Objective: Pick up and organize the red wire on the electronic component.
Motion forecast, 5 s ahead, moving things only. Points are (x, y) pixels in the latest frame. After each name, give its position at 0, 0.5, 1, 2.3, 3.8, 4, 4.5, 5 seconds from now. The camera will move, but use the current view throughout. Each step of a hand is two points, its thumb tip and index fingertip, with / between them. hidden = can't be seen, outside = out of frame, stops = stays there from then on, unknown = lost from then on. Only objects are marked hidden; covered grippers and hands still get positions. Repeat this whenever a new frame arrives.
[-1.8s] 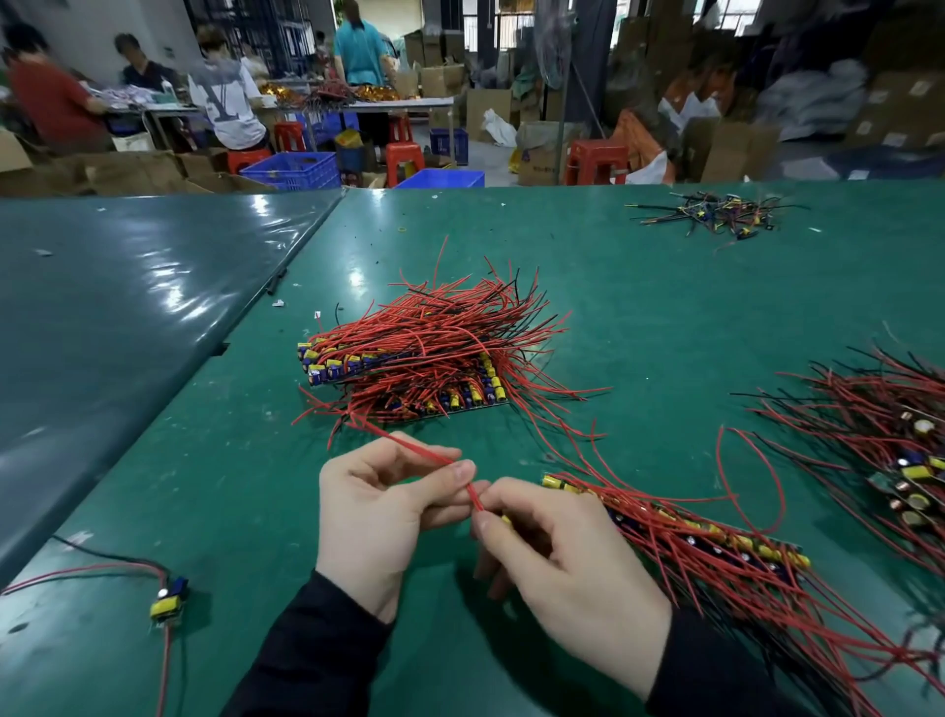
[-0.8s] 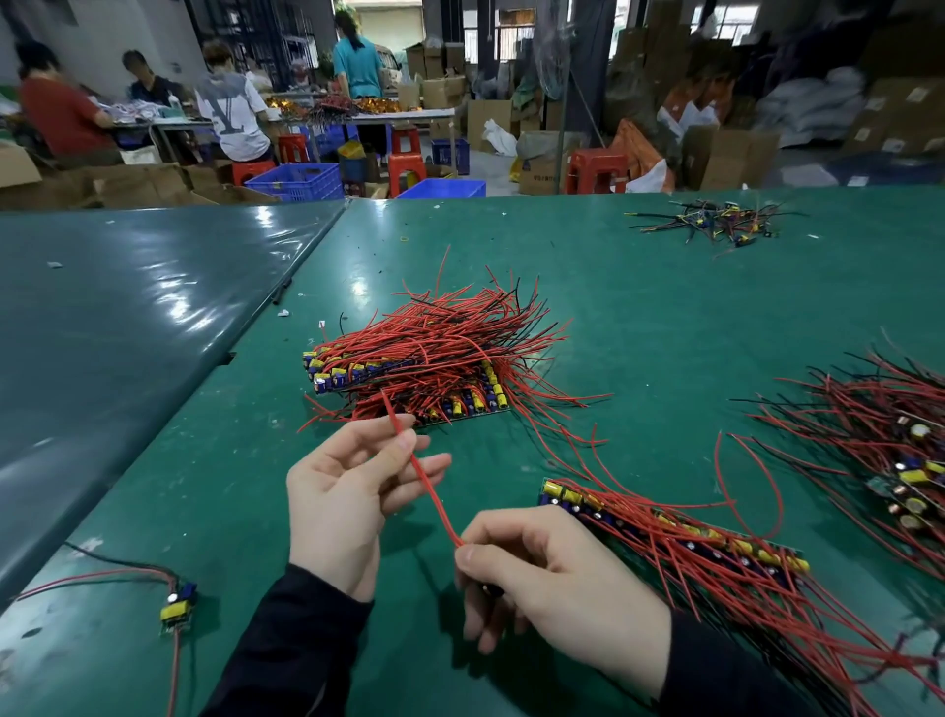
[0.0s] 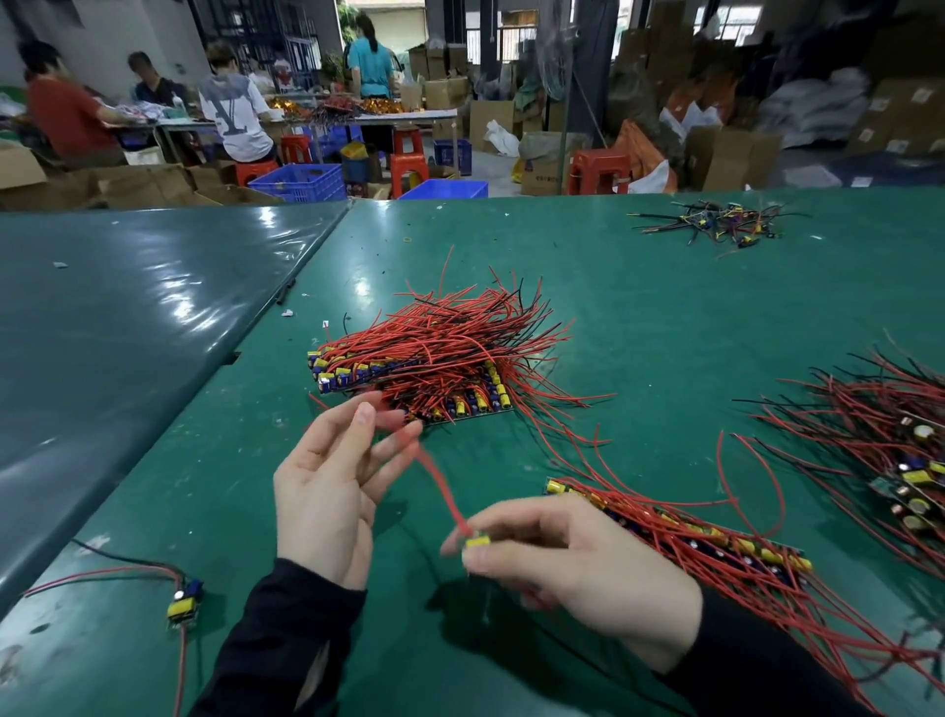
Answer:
small circuit board with red and black wires: (477, 547) (545, 433) (523, 440) (500, 483) (469, 490) (472, 532) (520, 532) (526, 550)
left hand: (367, 409)/(381, 400) (522, 503)/(536, 526) (527, 502)/(533, 453) (482, 473)/(513, 468) (431, 432)/(448, 442) (453, 453)/(465, 470) (503, 486)/(510, 480) (496, 485)/(512, 496)
right hand: (451, 560)/(434, 552) (552, 438)/(541, 417) (530, 464)/(537, 453) (490, 503)/(520, 494) (492, 540)/(464, 490) (522, 501)/(488, 481) (497, 496)/(481, 532) (497, 517)/(496, 557)

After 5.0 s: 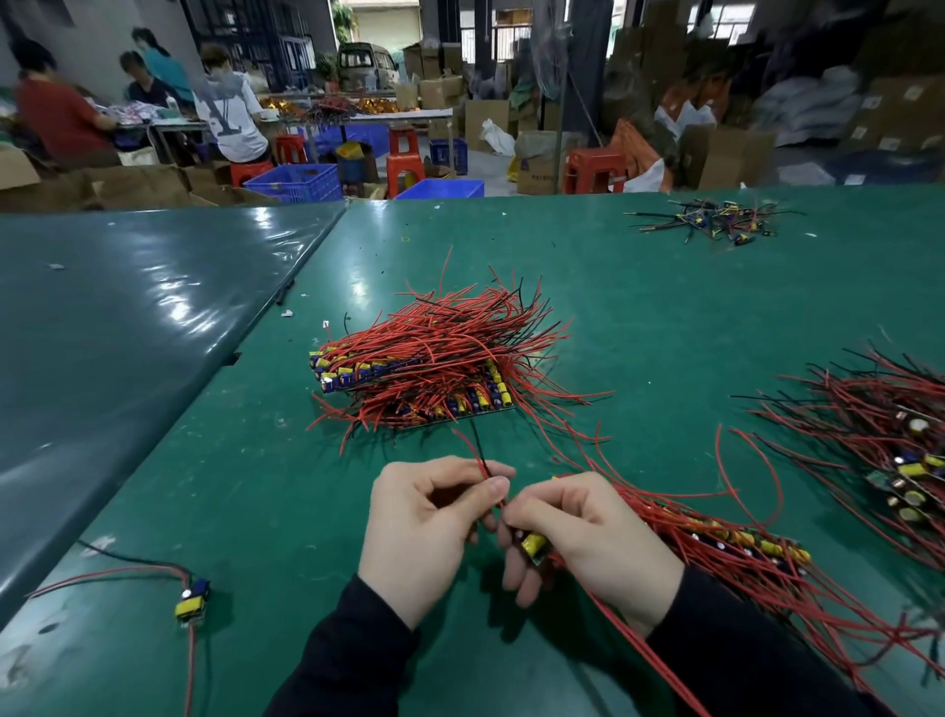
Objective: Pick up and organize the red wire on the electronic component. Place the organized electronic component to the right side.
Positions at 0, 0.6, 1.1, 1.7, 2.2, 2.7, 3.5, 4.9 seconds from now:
small circuit board with red and black wires: (532, 544) (528, 566) (524, 589) (516, 590) (454, 531) hidden hidden hidden
small circuit board with red and black wires: hidden hidden hidden hidden (556, 487) (556, 487) (556, 487) (457, 443)
strip of joined circuit boards with red wires: (687, 532) (687, 532) (687, 532) (687, 532) (687, 532) (687, 532) (687, 532) (624, 507)
left hand: (501, 481)/(517, 491) (467, 461)/(477, 454) (416, 436)/(434, 452) (404, 439)/(413, 457) (315, 419)/(344, 428) unknown
right hand: (502, 512)/(502, 551) (489, 539)/(495, 581) (489, 566)/(496, 603) (490, 565)/(488, 601) (486, 608)/(492, 596) unknown

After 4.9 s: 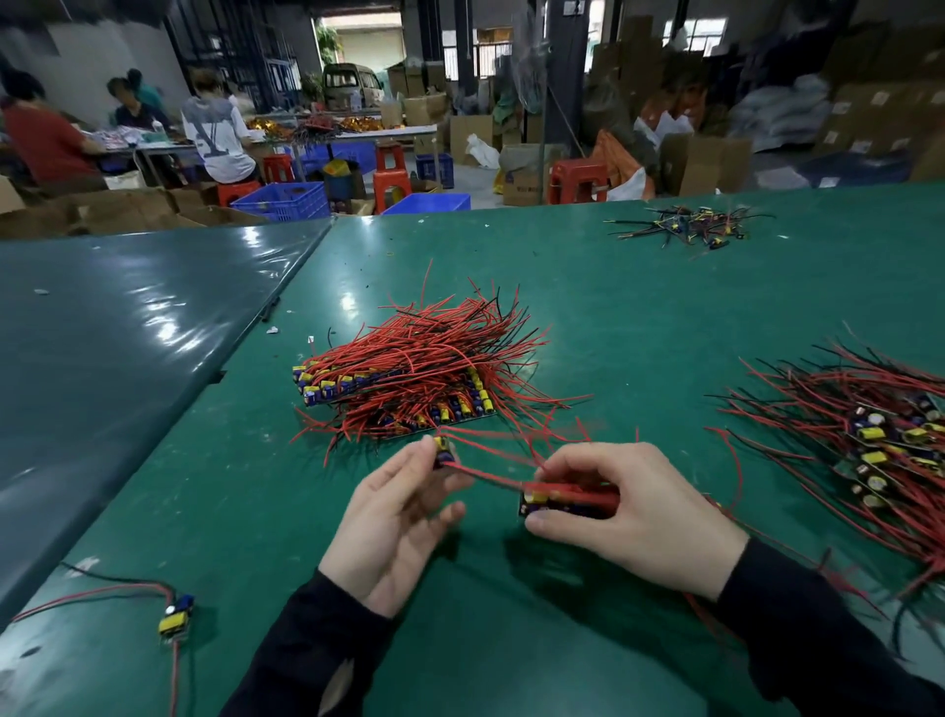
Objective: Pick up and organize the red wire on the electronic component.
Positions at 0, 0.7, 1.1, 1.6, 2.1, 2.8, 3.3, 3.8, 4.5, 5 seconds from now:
small circuit board with red and black wires: (442, 451) (457, 452) (469, 463) (489, 473) (496, 482) (507, 492) (524, 558) (545, 590) (548, 566) (527, 597)
strip of joined circuit boards with red wires: (591, 503) (617, 506) stops
left hand: (435, 446)/(449, 449) (470, 466)/(450, 448) (482, 472)/(463, 455) (500, 484)/(493, 446) (515, 489)/(503, 461) (488, 474)/(503, 479) (507, 530)/(501, 475) (499, 531)/(499, 502) (479, 489)/(482, 466) (474, 487)/(479, 506)
right hand: (524, 523)/(535, 496) (532, 469)/(517, 448) (540, 457)/(552, 464) (509, 479)/(514, 503) (500, 502)/(498, 488) (503, 513)/(520, 528) (490, 528)/(492, 559) (492, 538)/(494, 577) (493, 531)/(496, 581) (471, 562)/(480, 601)

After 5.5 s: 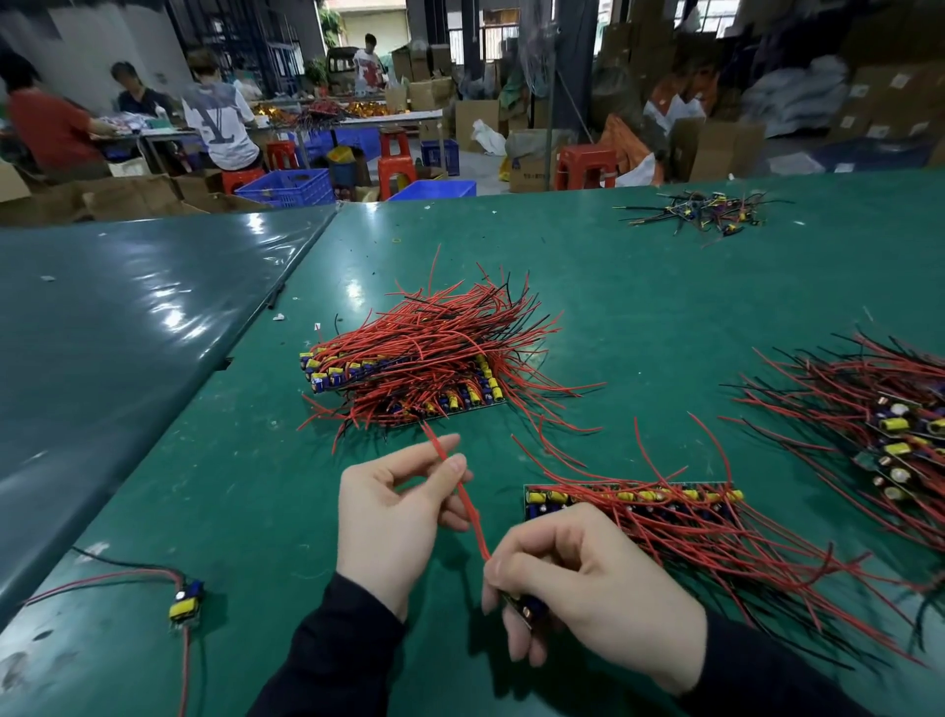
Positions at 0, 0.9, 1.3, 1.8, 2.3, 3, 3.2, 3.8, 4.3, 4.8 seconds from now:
small circuit board with red and black wires: (527, 606) (546, 561) (559, 533) (541, 527) (544, 544) (534, 542) (533, 536) (550, 443) (547, 437) (510, 500)
left hand: (459, 461)/(464, 442) (530, 515)/(542, 485) (521, 503)/(528, 498) (513, 497)/(502, 524) (511, 511)/(496, 533) (525, 522)/(532, 472) (519, 517)/(517, 480) (476, 446)/(525, 526) (529, 527)/(533, 494) (510, 477)/(517, 470)
right hand: (475, 568)/(483, 610) (502, 521)/(498, 569) (518, 504)/(527, 543) (512, 514)/(535, 564) (518, 537)/(554, 569) (516, 520)/(492, 527) (515, 514)/(483, 532) (561, 460)/(559, 437) (545, 465)/(552, 441) (508, 488)/(514, 480)

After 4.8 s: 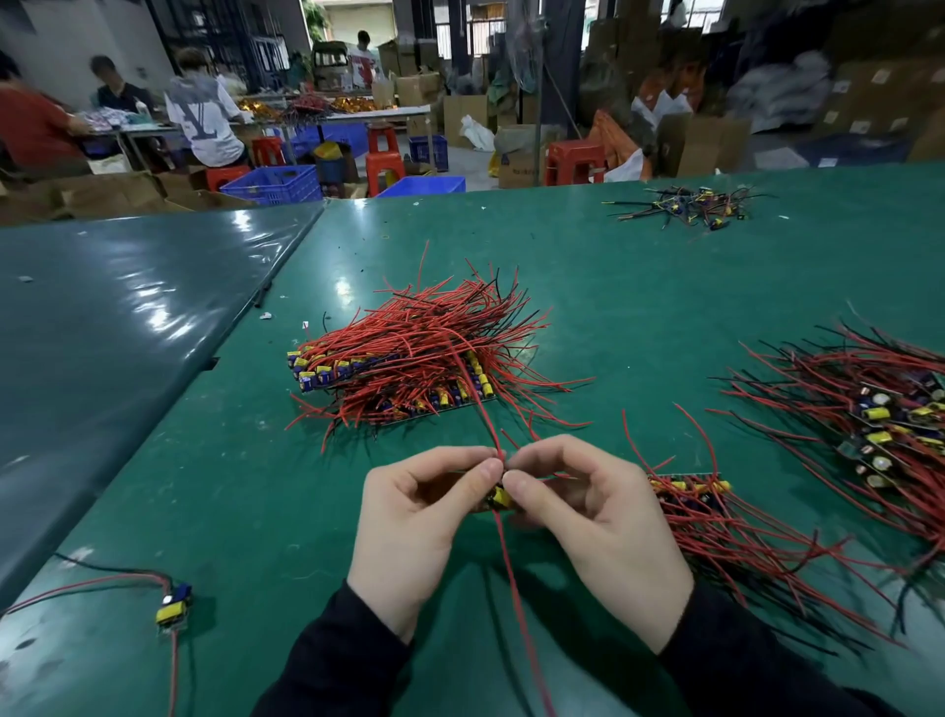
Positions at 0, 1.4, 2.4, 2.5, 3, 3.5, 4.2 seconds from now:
small circuit board with red and black wires: (501, 495) (497, 515) (526, 546) (526, 554) (530, 568) (527, 577) (516, 617)
left hand: (500, 472)/(507, 465) (504, 488)/(495, 474) (513, 497)/(509, 471) (510, 497)/(512, 490) (493, 487)/(492, 496) (481, 473)/(484, 465) (425, 437)/(431, 438)
right hand: (498, 483)/(504, 475) (486, 538)/(479, 531) (493, 512)/(487, 539) (496, 519)/(490, 546) (485, 514)/(497, 564) (480, 527)/(493, 578) (464, 565)/(478, 620)

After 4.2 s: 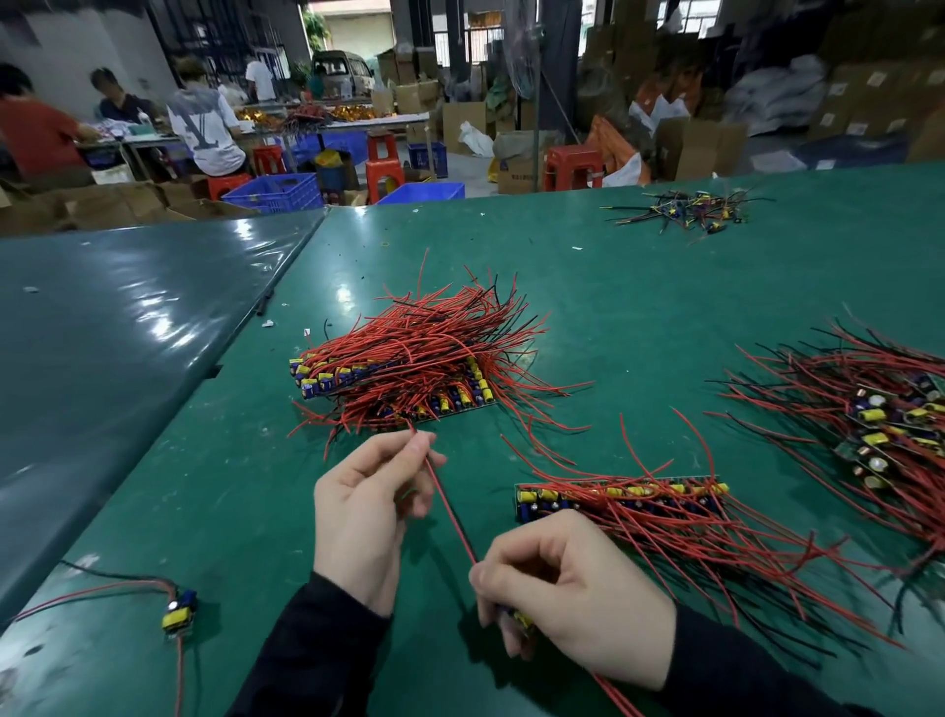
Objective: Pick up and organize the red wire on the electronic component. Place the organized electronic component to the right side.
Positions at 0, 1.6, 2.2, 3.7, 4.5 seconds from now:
small circuit board with red and black wires: (526, 503) (526, 503) (474, 467) (366, 427) (509, 536)
strip of joined circuit boards with red wires: (622, 497) (622, 497) (543, 469) (596, 479) (641, 479)
left hand: (427, 442)/(433, 443) (543, 530)/(535, 450) (480, 484)/(484, 464) (357, 426)/(358, 402) (525, 552)/(503, 525)
right hand: (467, 569)/(481, 623) (745, 436)/(735, 401) (506, 500)/(507, 470) (568, 478)/(568, 385) (499, 501)/(497, 493)

